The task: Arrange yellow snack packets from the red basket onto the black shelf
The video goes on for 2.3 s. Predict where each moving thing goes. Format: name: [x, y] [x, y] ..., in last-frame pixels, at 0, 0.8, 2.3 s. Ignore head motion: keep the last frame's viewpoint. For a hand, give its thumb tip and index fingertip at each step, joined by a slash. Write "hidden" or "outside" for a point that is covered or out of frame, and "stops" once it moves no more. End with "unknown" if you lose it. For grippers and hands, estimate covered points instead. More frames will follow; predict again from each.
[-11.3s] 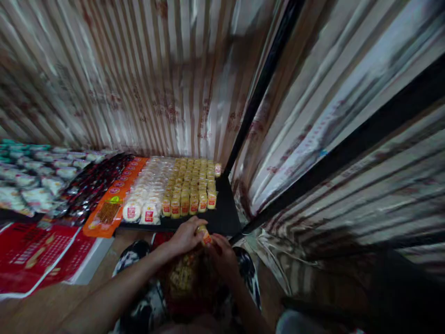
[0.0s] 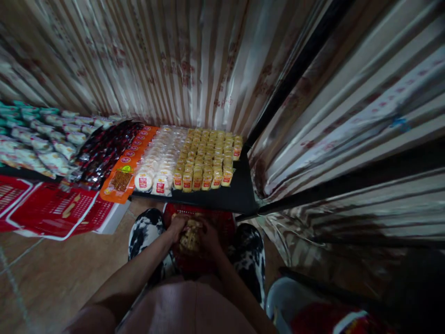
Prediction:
yellow snack packet with red label: [193, 225] [193, 228] [203, 246]
left hand: [189, 219]/[191, 218] [189, 229]/[186, 224] [201, 237]/[200, 233]
right hand: [199, 229]/[197, 217] [196, 231]/[196, 229] [207, 250]/[204, 241]

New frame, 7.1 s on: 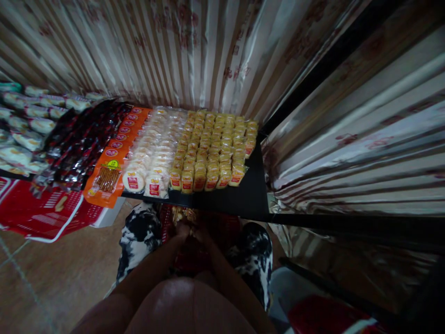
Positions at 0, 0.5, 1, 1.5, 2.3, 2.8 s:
yellow snack packet with red label: hidden hidden hidden [207, 227] [225, 225] [244, 219]
right hand: [190, 225]/[188, 225] [194, 220]/[192, 217] [206, 221]/[205, 218] [213, 215]/[212, 228] [238, 219]/[235, 220] [264, 214]/[251, 209]

